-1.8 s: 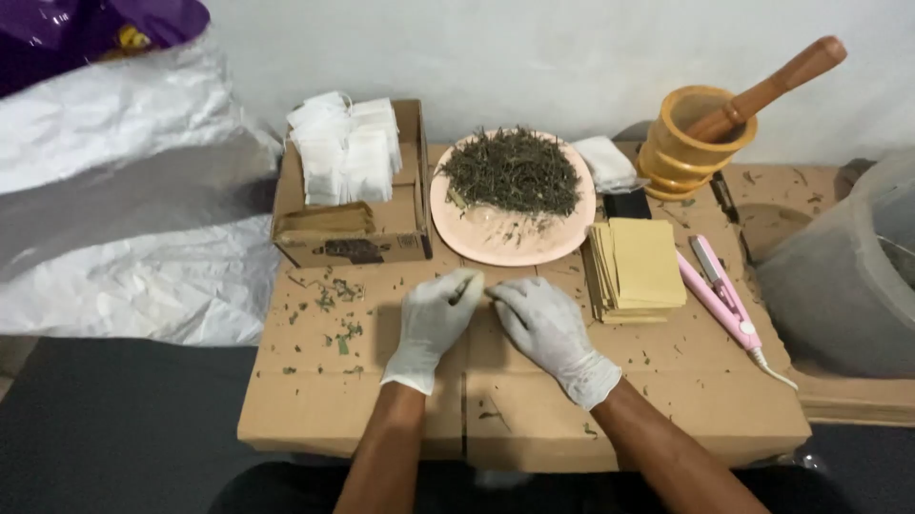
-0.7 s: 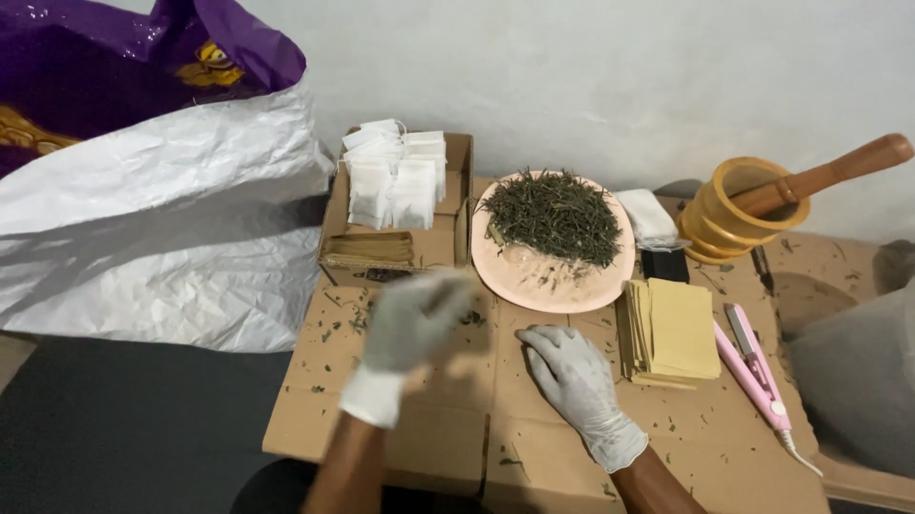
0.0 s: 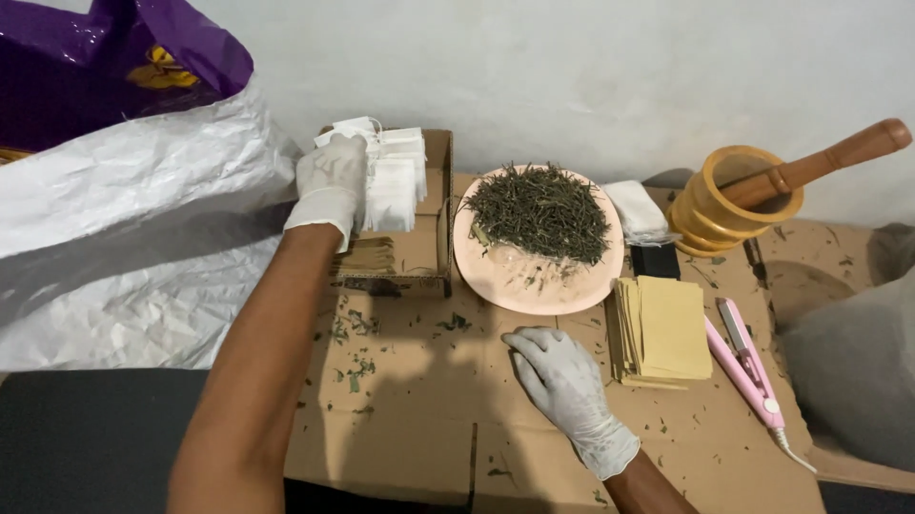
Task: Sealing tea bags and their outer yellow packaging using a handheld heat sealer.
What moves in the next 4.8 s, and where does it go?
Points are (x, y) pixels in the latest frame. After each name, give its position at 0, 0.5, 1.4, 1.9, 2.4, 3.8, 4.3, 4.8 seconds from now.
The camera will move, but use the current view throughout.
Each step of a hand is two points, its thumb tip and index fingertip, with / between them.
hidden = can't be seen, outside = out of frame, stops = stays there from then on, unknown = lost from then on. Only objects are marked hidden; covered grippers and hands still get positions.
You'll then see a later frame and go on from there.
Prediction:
white tea bag: hidden hidden hidden (425, 285) (505, 398) (512, 365) (531, 363) (566, 385)
pink handheld heat sealer: (745, 364) (745, 364) (745, 364) (745, 364) (745, 364) (745, 364) (744, 357) (775, 383)
left hand: (333, 162)/(353, 153) (318, 153)/(329, 164) (338, 138)/(334, 137) (406, 260)/(400, 262) (514, 384)/(507, 371) (504, 375)/(492, 314) (523, 373)/(518, 309) (553, 396)/(559, 336)
right hand: (517, 354)/(507, 337) (515, 354)/(505, 335) (520, 357)/(509, 340) (533, 362)/(527, 342) (527, 386)/(521, 367) (755, 333)/(770, 315) (720, 364)/(758, 354) (782, 418)/(780, 373)

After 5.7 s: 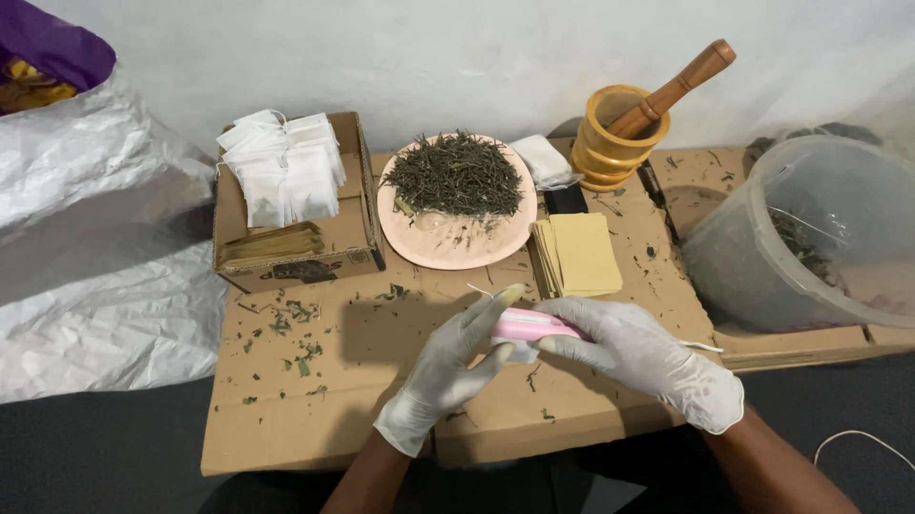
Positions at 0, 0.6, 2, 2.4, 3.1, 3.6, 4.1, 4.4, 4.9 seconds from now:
white tea bag: (516, 350) (518, 348) hidden hidden hidden (464, 325) stops
pink handheld heat sealer: (546, 328) (543, 327) (480, 334) (476, 333) (476, 324) (482, 308) (474, 306) (472, 301) (471, 299)
left hand: (516, 344)/(517, 293) (515, 344)/(512, 289) (459, 350)/(463, 314) (460, 349)/(463, 315) (464, 345)/(441, 267) (463, 334)/(461, 314) (466, 338)/(454, 340) (462, 335)/(450, 339) (458, 327)/(452, 344)
right hand: (539, 344)/(528, 314) (537, 341)/(527, 316) (481, 353)/(474, 324) (480, 349)/(472, 321) (476, 340)/(467, 313) (478, 326)/(471, 310) (479, 321)/(471, 318) stops

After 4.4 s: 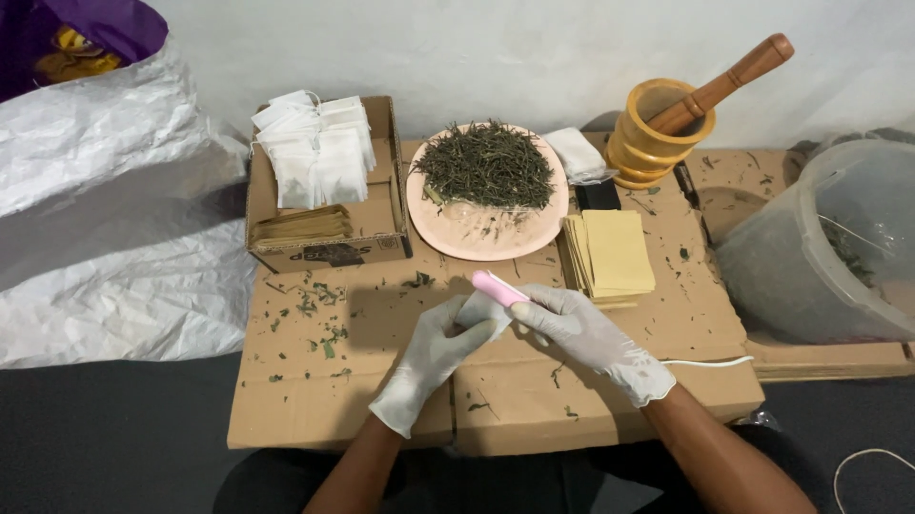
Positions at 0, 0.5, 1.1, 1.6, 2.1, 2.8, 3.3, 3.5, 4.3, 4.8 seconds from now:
pink handheld heat sealer: (508, 294) (507, 291) (508, 291) (506, 293) (506, 291) (500, 286) (497, 285) (493, 285) (489, 287) (487, 291)
left hand: (490, 327)/(478, 330) (486, 319)/(479, 335) (477, 304)/(483, 308) (481, 303)/(488, 309) (475, 303)/(480, 302) (490, 299)/(479, 305) (480, 298)/(464, 313) (477, 302)/(464, 311) (482, 307)/(484, 301) (475, 308)/(479, 301)
right hand: (507, 313)/(497, 309) (508, 308)/(498, 305) (508, 308)/(498, 304) (507, 309)/(497, 304) (506, 307)/(497, 296) (494, 300)/(490, 278) (492, 300)/(490, 274) (488, 300)/(487, 274) (492, 306)/(488, 278) (489, 309)/(486, 283)

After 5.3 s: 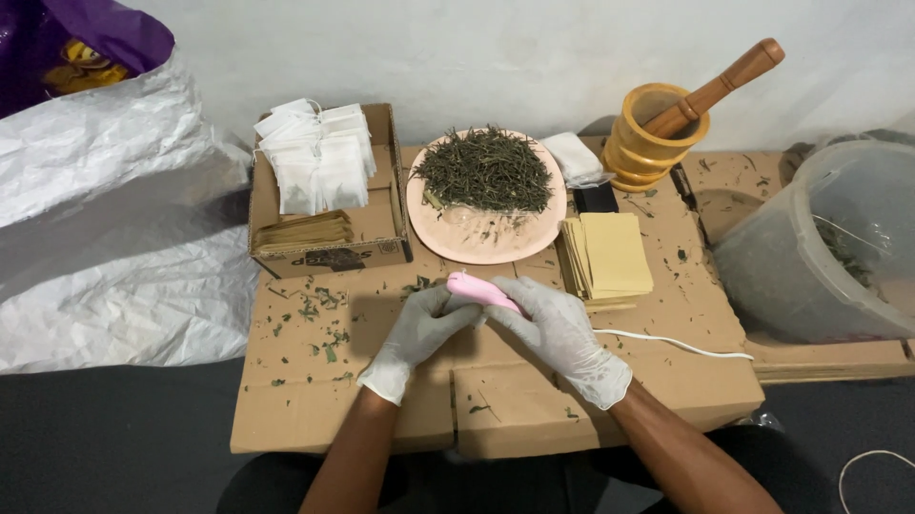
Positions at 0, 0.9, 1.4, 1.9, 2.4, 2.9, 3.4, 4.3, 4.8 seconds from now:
pink handheld heat sealer: (488, 293) (487, 291) (487, 291) (488, 292) (488, 291) (491, 290) (490, 292) (493, 298) (578, 268)
left hand: (478, 310)/(483, 303) (479, 310)/(482, 306) (477, 313)/(479, 306) (479, 311)/(481, 309) (480, 310)/(481, 301) (476, 312)/(478, 303) (476, 310)/(479, 304) (477, 310)/(477, 311) (477, 307)/(471, 319)
right hand: (491, 311)/(486, 284) (490, 311)/(486, 284) (491, 310)/(486, 284) (491, 310)/(485, 284) (490, 308)/(485, 281) (487, 306)/(483, 283) (486, 308)/(483, 284) (489, 315)/(485, 277) (573, 288)/(579, 241)

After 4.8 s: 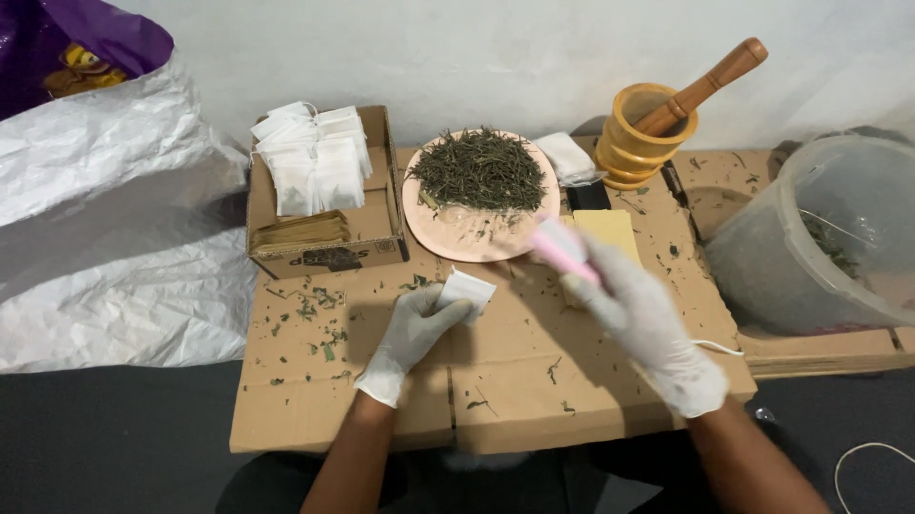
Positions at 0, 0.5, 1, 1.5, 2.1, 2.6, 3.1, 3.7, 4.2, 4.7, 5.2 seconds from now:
white tea bag: (465, 296) (467, 296) (466, 295) (453, 288) (452, 286) (454, 288) (456, 288) (479, 305) stops
pink handheld heat sealer: (569, 257) (711, 228) (684, 259) (672, 263) (678, 273) stops
yellow paper envelope: (608, 240) (608, 240) (608, 240) (608, 240) (608, 240) (609, 252) (617, 254) (531, 294) (498, 320) (498, 325) (493, 330)
left hand: (473, 303)/(467, 315) (471, 306)/(471, 321) (471, 304)/(474, 316) (470, 289)/(467, 304) (465, 292)/(467, 294) (464, 292)/(466, 293) (467, 294)/(468, 297) (489, 312)/(492, 301) (488, 316)/(492, 309) (510, 315)/(503, 317) (485, 320)/(486, 320)
right hand: (566, 281)/(571, 235) (698, 241)/(709, 229) (669, 264)/(692, 257) (650, 274)/(681, 252) (630, 272)/(645, 226) (606, 306)/(600, 259) (638, 284)/(625, 262) (544, 276)/(533, 240) (508, 296)/(499, 253) (481, 322)/(468, 246) (499, 307)/(479, 267)

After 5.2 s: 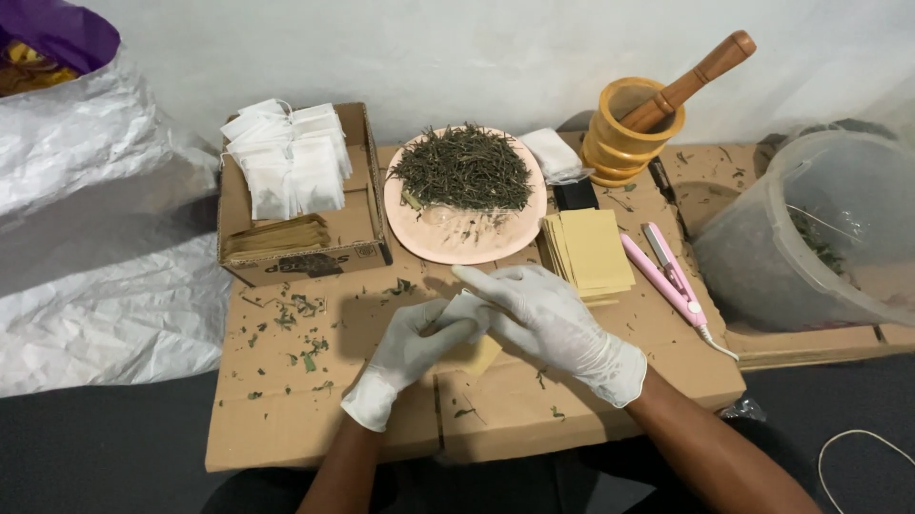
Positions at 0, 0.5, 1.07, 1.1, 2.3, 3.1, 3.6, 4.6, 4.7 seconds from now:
white tea bag: (466, 313) (462, 312) (488, 295) (483, 298) (469, 314) (504, 341) (516, 343) (515, 364) (512, 310)
yellow paper envelope: (478, 338) (470, 337) (443, 323) (444, 323) (450, 307) (478, 342) (489, 349) (490, 344) (482, 333)
left hand: (469, 328)/(470, 327) (467, 332)/(469, 328) (429, 313)/(428, 325) (433, 314)/(429, 327) (443, 323)/(433, 329) (488, 381)/(486, 298) (500, 388)/(501, 308) (497, 380)/(498, 301) (492, 375)/(486, 296)
right hand: (483, 315)/(461, 274) (489, 323)/(481, 320) (484, 317)/(481, 305) (481, 319)/(478, 307) (448, 329)/(460, 334) (485, 342)/(492, 335) (502, 353)/(501, 351) (512, 345)/(517, 335) (505, 334)/(510, 327)

